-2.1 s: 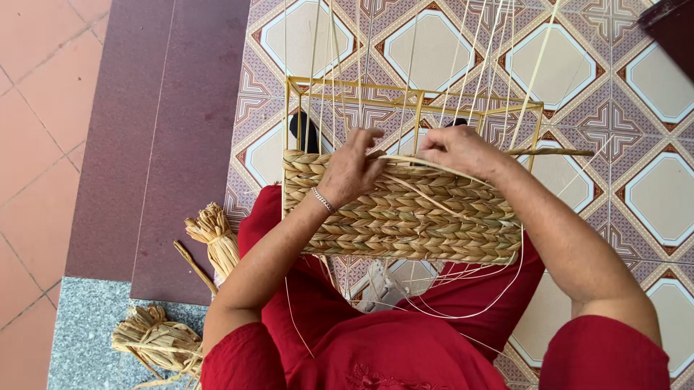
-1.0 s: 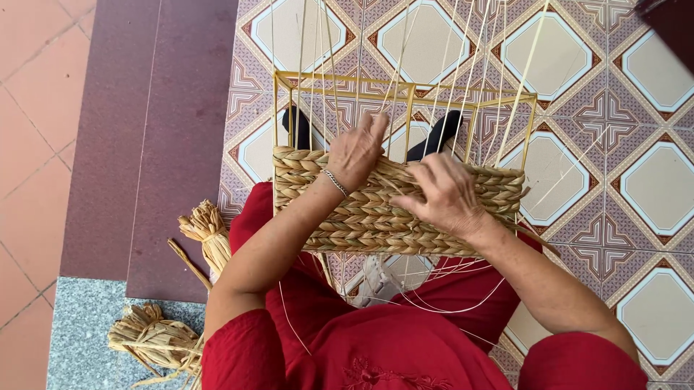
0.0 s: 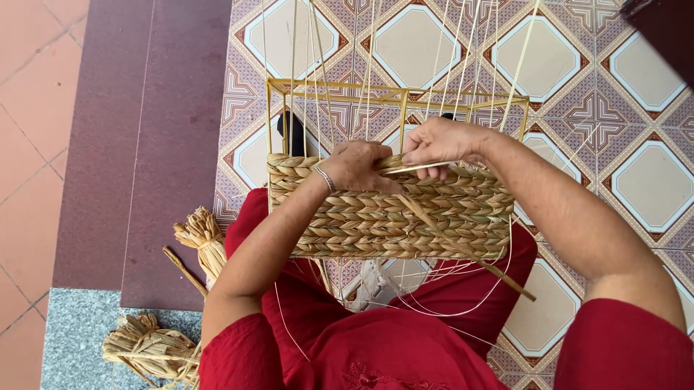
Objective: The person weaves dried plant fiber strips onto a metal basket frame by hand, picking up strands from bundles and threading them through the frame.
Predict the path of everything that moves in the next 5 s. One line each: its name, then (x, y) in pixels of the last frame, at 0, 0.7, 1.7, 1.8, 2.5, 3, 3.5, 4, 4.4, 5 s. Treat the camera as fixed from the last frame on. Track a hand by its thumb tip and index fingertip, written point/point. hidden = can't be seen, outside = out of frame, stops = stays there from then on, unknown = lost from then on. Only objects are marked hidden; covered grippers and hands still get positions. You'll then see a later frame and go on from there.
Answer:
partly woven basket on yellow metal frame: (393, 186) (398, 185) (410, 179) (410, 180) (408, 182) (388, 172) (378, 173) stops
long pale dried fiber strand: hidden hidden hidden hidden (204, 301) (334, 198) (395, 144) (466, 190) (480, 213) (509, 157)
left hand: (393, 194)/(374, 178) (396, 172)/(396, 162) (212, 175)/(213, 172) (225, 211)/(213, 213) (203, 241)/(206, 245) (320, 210)/(317, 203) (364, 146)/(360, 128) (358, 159)/(355, 155) (360, 140)/(359, 130) (383, 150)/(377, 148)
right hand: (408, 160)/(411, 163) (404, 160)/(416, 154) (424, 162)/(439, 165) (424, 164)/(439, 166) (426, 165)/(435, 163) (400, 159)/(387, 143) (626, 62)/(626, 53) (377, 159)/(383, 155) (374, 161)/(381, 152) (405, 133)/(400, 131)

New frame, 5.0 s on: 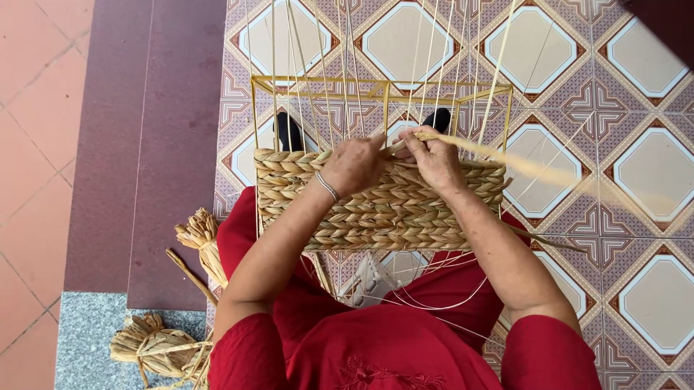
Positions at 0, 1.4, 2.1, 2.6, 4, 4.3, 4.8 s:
partly woven basket on yellow metal frame: (380, 180) (379, 185) (368, 181) (368, 182) (366, 187) (367, 187) (360, 186)
long pale dried fiber strand: (510, 160) (422, 243) (424, 241) (498, 191) (501, 168) (487, 199) (463, 192)
left hand: (383, 155)/(378, 153) (394, 155)/(382, 161) (393, 150)/(385, 147) (378, 174)/(397, 146) (391, 162)/(383, 155) (394, 144)/(383, 143) (388, 150)/(387, 147)
right hand: (405, 137)/(400, 136) (428, 156)/(415, 158) (421, 200)/(433, 182) (413, 184)/(412, 162) (399, 161)/(418, 159) (410, 179)/(421, 188) (426, 184)/(430, 176)

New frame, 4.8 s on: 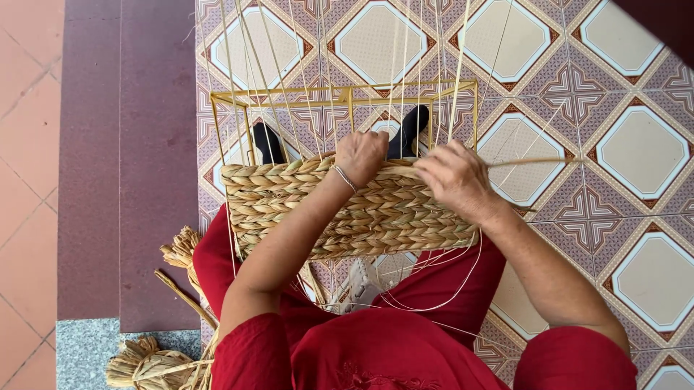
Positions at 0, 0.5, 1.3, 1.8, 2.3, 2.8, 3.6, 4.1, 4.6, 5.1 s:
partly woven basket on yellow metal frame: (351, 184) (349, 189) (342, 187) (351, 177) (339, 184) (337, 190) (329, 189) (335, 190) (336, 189) (330, 187)
long pale dried fiber strand: (455, 179) (500, 105) (466, 176) (501, 169) (536, 106) (474, 151) (482, 180) (468, 192) (468, 194) (441, 183)
left hand: (377, 145)/(376, 142) (387, 176)/(375, 168) (372, 147)/(368, 134) (397, 143)/(398, 135) (389, 157)/(389, 155) (388, 157)/(387, 151) (389, 156)/(386, 146) (416, 174)/(400, 166) (401, 166)/(399, 159) (384, 122)/(378, 109)
right hand: (416, 175)/(419, 167) (411, 132)/(426, 134) (404, 159)/(415, 151) (427, 162)/(426, 156) (418, 140)/(431, 136) (424, 159)/(430, 151) (437, 171)/(437, 166) (448, 141)/(458, 143) (422, 156)/(443, 153) (447, 157)/(466, 166)

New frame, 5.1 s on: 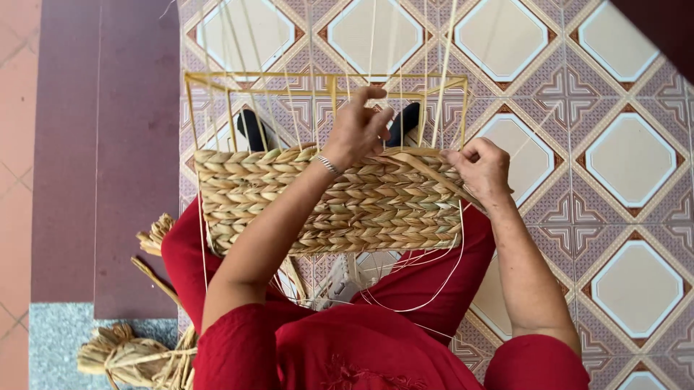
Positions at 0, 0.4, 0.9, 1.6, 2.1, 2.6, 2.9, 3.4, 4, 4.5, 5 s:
partly woven basket on yellow metal frame: (329, 179) (353, 173) (360, 174) (376, 148) (367, 154) (356, 182) (375, 184) (388, 184) (395, 176) (327, 177) (318, 173)
dried fiber strand with brown tip: (164, 286) (164, 286) (164, 286) (164, 286) (164, 286) (164, 286) (164, 286) (76, 242) (128, 217) (355, 229) (441, 169)
left hand: (385, 114)/(379, 101) (211, 142)/(196, 131) (236, 141)/(239, 142) (269, 74)/(271, 73) (228, 113)/(234, 109) (239, 156)/(240, 153) (148, 212)/(148, 210) (194, 185)/(189, 178) (201, 232)/(198, 227) (355, 238)/(368, 231) (374, 163)/(375, 149)
right hand: (446, 152)/(464, 161) (465, 157)/(478, 170) (465, 182)/(476, 197) (506, 202)/(511, 223) (470, 219)/(480, 233) (459, 189)/(473, 201) (491, 209)/(502, 220) (497, 220)/(503, 231) (498, 196)/(507, 203) (459, 193)/(449, 177) (567, 142)/(573, 140)

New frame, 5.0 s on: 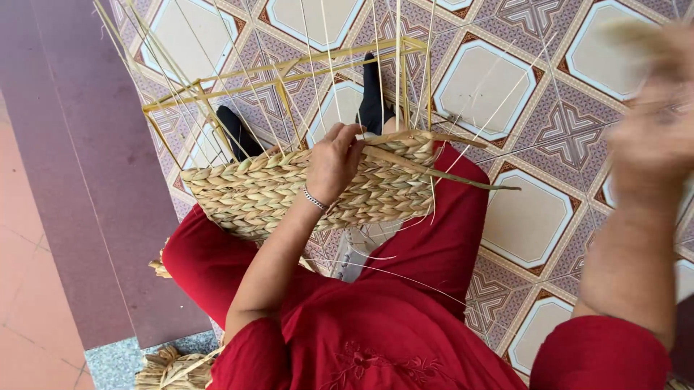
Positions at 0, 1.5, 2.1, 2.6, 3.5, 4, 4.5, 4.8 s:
dried fiber strand with brown tip: (434, 136) (484, 148) (495, 122) (483, 145) (475, 154) (515, 129) (480, 129) (483, 128)
left hand: (361, 143)/(359, 128) (370, 143)/(378, 131) (387, 141)/(385, 131) (378, 130)/(369, 132) (372, 129)/(382, 111) (390, 150)/(400, 132) (388, 138)/(385, 129) (384, 147)/(383, 142)
right hand: (571, 81)/(579, 78) (421, 150)/(426, 144) (430, 136)/(437, 143) (432, 144)/(438, 146) (421, 171)/(436, 163) (449, 124)/(456, 121) (462, 128)/(476, 132) (412, 140)/(425, 137)

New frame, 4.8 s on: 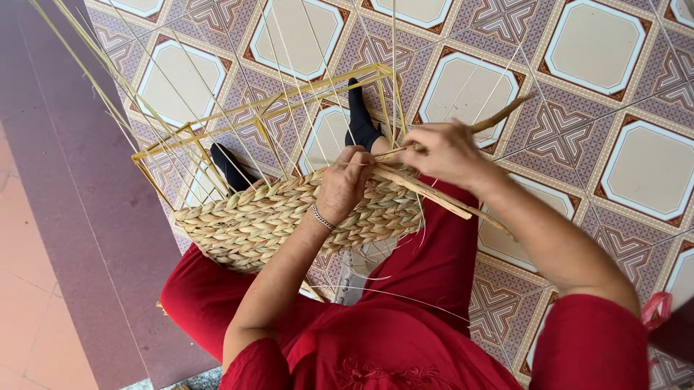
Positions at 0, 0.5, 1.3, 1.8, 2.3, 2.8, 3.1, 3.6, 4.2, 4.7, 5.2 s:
partly woven basket on yellow metal frame: (290, 193) (279, 196) (279, 200) (285, 199) (291, 202) (289, 200) (291, 200) (275, 209) (271, 215) (283, 221) (312, 221)
dried fiber strand with brown tip: (461, 132) (427, 161) (459, 193) (475, 130) (459, 159) (493, 132) (413, 80) (359, 73) (434, 126) (492, 110) (476, 142)
left hand: (371, 166)/(369, 162) (363, 144)/(357, 122) (401, 184)/(383, 171) (381, 173)/(387, 159) (390, 156)/(374, 130) (401, 172)/(404, 157) (396, 157)/(386, 135) (397, 155)/(384, 165) (369, 154)/(369, 155) (361, 153)/(352, 161) (377, 180)/(371, 189)
right hand: (399, 154)/(412, 149) (400, 173)/(419, 161) (415, 147)/(424, 157) (396, 157)/(414, 147) (420, 186)/(432, 172) (444, 151)/(450, 145) (416, 120)/(420, 116) (384, 111)/(376, 110) (475, 96)/(466, 99) (556, 124)/(551, 120) (443, 177)/(439, 171)

